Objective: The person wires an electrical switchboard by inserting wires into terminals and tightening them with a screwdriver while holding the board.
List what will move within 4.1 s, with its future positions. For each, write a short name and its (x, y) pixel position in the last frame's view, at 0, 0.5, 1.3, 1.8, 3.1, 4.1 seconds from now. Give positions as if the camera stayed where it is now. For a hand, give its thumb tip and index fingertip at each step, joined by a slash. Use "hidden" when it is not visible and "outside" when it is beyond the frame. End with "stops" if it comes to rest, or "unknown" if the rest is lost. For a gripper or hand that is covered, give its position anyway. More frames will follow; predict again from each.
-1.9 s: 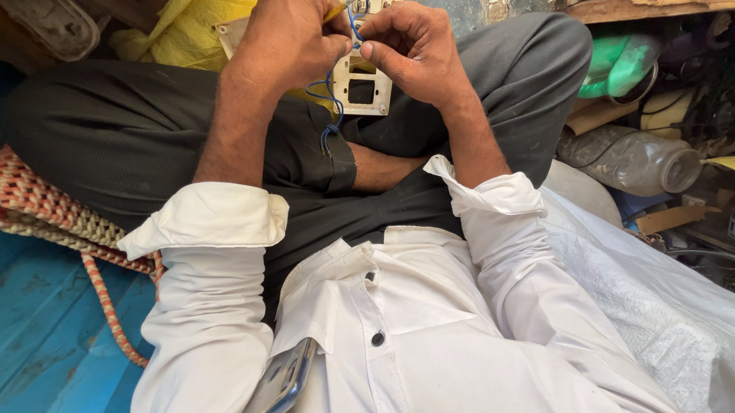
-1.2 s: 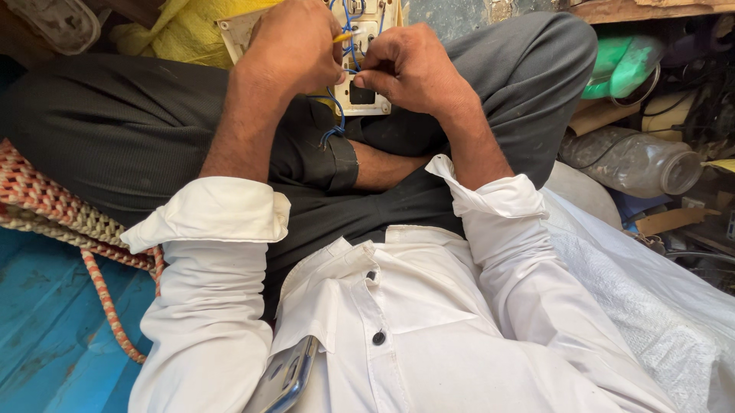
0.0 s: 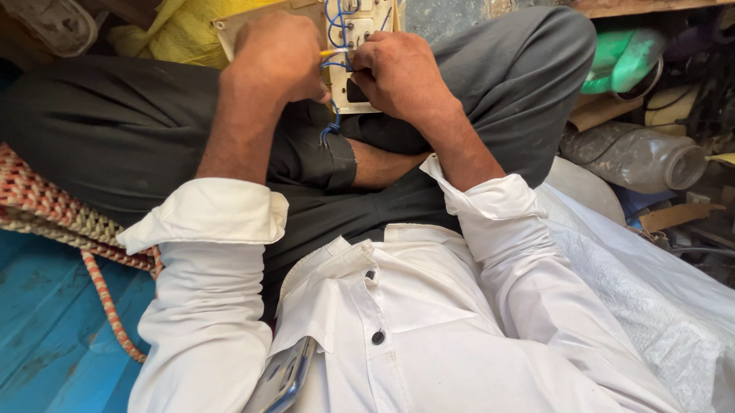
cream switchboard panel: (358, 46) (359, 35) (359, 40) (359, 41) (366, 49) (367, 12)
yellow screwdriver: (330, 53) (345, 42) (347, 50) (344, 47) (356, 19) hidden
long blue wire: (333, 101) (359, 93) (352, 101) (347, 99) (325, 99) hidden
left hand: (321, 100)/(301, 66) (360, 54)/(338, 60) (332, 78)/(330, 65) (325, 72)/(326, 63) (355, 28)/(346, 4) (375, 48)/(354, 17)
right hand: (354, 77)/(358, 68) (360, 77)/(362, 70) (355, 76)/(352, 67) (357, 73)/(357, 65) (385, 17)/(390, 10) (389, 14)/outside

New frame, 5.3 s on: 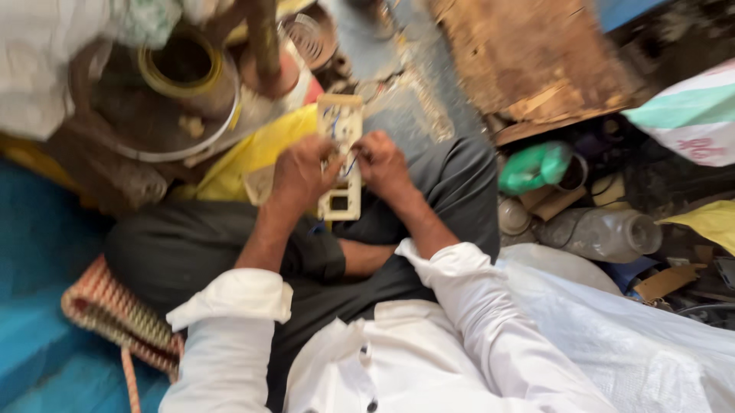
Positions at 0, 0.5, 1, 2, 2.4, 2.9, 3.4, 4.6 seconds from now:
yellow screwdriver: hidden (330, 175) (319, 162) (336, 162) (336, 161) (325, 151) hidden hidden
long blue wire: hidden (325, 135) (317, 211) (319, 215) (319, 213) (321, 212) hidden (326, 214)
right hand: (355, 155)/(356, 150) (349, 154)/(348, 151) (367, 161)/(345, 150) (349, 150)/(350, 157) (359, 145)/(362, 160) (357, 149)/(354, 132) (359, 147)/(359, 151) (363, 140)/(370, 142)

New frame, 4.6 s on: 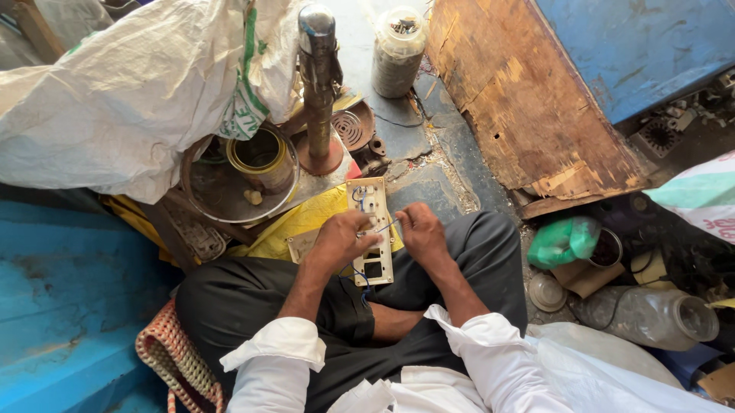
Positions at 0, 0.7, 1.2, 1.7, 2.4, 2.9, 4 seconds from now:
long blue wire: (363, 278) (367, 277) (371, 276) (363, 255) (360, 255) stops
short blue wire piece: (385, 226) hidden hidden (382, 217) (383, 220) hidden (386, 211)
left hand: (379, 236)/(370, 223) (373, 230)/(375, 226) (373, 233)/(376, 231) (374, 220)/(373, 218) (375, 223)/(374, 221) (381, 218)/(378, 218) (379, 214)/(377, 223)
right hand: (398, 212)/(404, 214) (399, 216)/(387, 226) (395, 227)/(388, 233) (389, 221)/(391, 214) (386, 221)/(388, 216) (396, 219)/(401, 203) (370, 243)/(374, 234)

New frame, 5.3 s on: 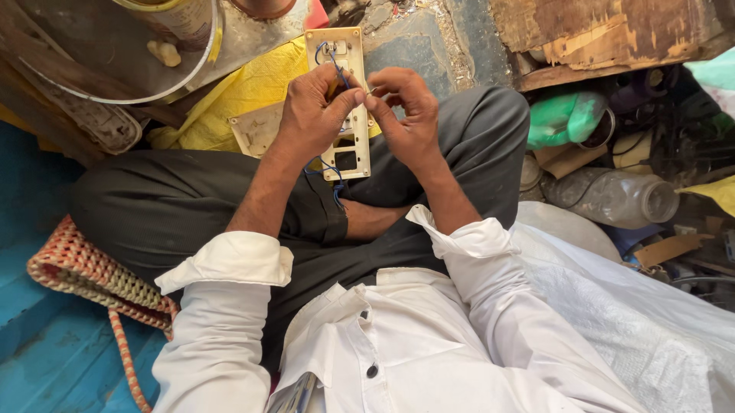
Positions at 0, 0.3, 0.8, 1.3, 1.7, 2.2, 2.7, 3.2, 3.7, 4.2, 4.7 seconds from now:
yellow screwdriver: (336, 87) (346, 96) (332, 90) (318, 90) (307, 87) (310, 109) (312, 127) (315, 144) (308, 134) (300, 124) (292, 113)
long blue wire: (330, 168) (330, 168) (330, 168) (330, 168) (330, 168) (319, 136) (321, 145) (339, 138) (326, 135) (346, 139) (339, 135)
short blue wire piece: hidden hidden (355, 76) (357, 87) (321, 70) (303, 97) (297, 112) (284, 121) stops
left hand: (361, 91)/(349, 93) (352, 90)/(344, 88) (338, 88)/(336, 83) (333, 95)/(324, 84) (332, 75)/(325, 78) (299, 104)/(284, 107) (272, 119)/(266, 111) (323, 155)/(315, 142) (281, 124)/(277, 124) (327, 127)/(327, 125) (325, 122)/(317, 119)
right hand: (369, 100)/(376, 84) (361, 97)/(360, 94) (365, 98)/(366, 95) (366, 97)/(369, 93) (347, 114)/(355, 94) (339, 130)/(343, 120) (340, 130)/(344, 122) (338, 123)/(342, 116) (341, 136)/(345, 117) (339, 143)/(337, 128) (339, 150)/(338, 134)

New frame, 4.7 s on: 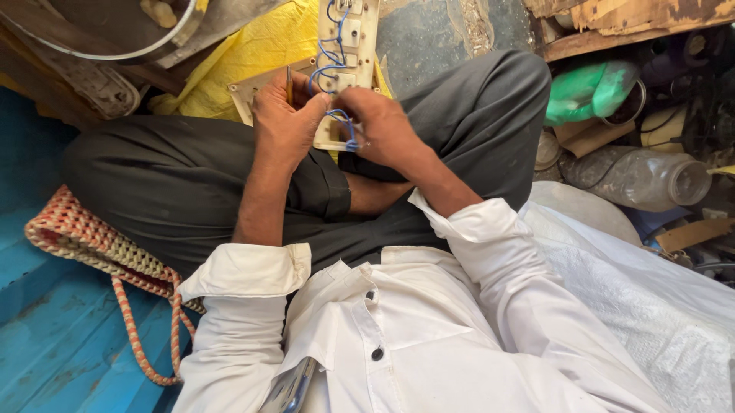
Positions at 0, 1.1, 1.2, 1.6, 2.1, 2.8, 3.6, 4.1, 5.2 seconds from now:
yellow screwdriver: (288, 83) (317, 97) (319, 103) (322, 95) (316, 97) (339, 116) (346, 134) (390, 215) (333, 103)
long blue wire: (333, 111) (339, 106) (339, 106) (378, 111) (342, 145) (324, 114) (324, 110) (334, 121) (307, 121)
left hand: (324, 93)/(315, 90) (346, 106)/(345, 96) (344, 109)/(347, 107) (332, 97)/(327, 100) (338, 100)/(333, 101) (348, 129)/(343, 125) (345, 147)/(339, 147) (393, 221)/(393, 214) (327, 115)/(329, 107)
right hand: (339, 124)/(338, 107) (363, 104)/(360, 109) (363, 104)/(362, 110) (425, 121)/(419, 121) (380, 164)/(380, 162) (340, 95)/(342, 96) (340, 107)/(344, 108) (342, 90)/(347, 92) (349, 112)/(349, 128)

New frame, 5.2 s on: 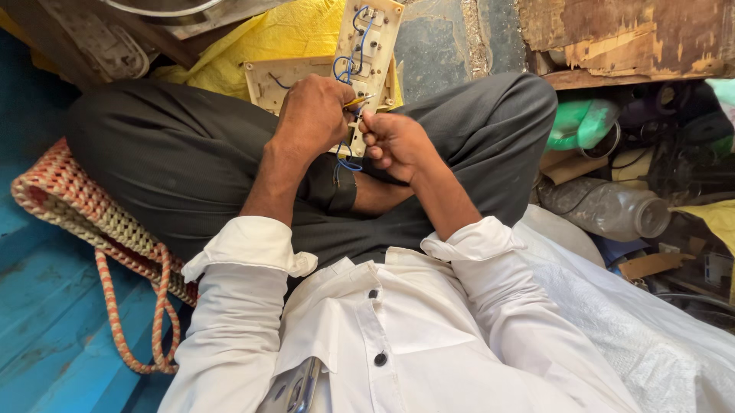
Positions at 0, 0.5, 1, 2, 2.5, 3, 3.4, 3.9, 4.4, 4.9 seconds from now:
cream switchboard panel: (363, 71) (362, 72) (359, 74) (362, 77) (364, 76) (361, 88) stops
yellow screwdriver: (354, 102) (353, 100) (349, 100) (348, 106) (348, 108) (315, 92) (348, 117) (347, 114) (362, 130) (348, 110)
long blue wire: (345, 115) (346, 128) (344, 131) (342, 132) (344, 135) (338, 123) (350, 144) (350, 143) (349, 152) (346, 142)
left hand: (346, 112)/(349, 105) (345, 112)/(348, 103) (342, 111)/(346, 102) (342, 111)/(345, 103) (340, 110)/(347, 102) (335, 95)/(335, 88) (332, 122)/(336, 119) (358, 125)/(344, 118) (351, 123)/(352, 123) (341, 108)/(343, 108)
right hand: (366, 113)/(364, 129) (363, 120)/(369, 117) (363, 121)/(367, 116) (356, 121)/(360, 123) (362, 114)/(372, 96) (358, 117)/(357, 112) (361, 132)/(365, 106) (359, 123)/(365, 115) (376, 115)/(381, 122) (380, 112)/(384, 102)

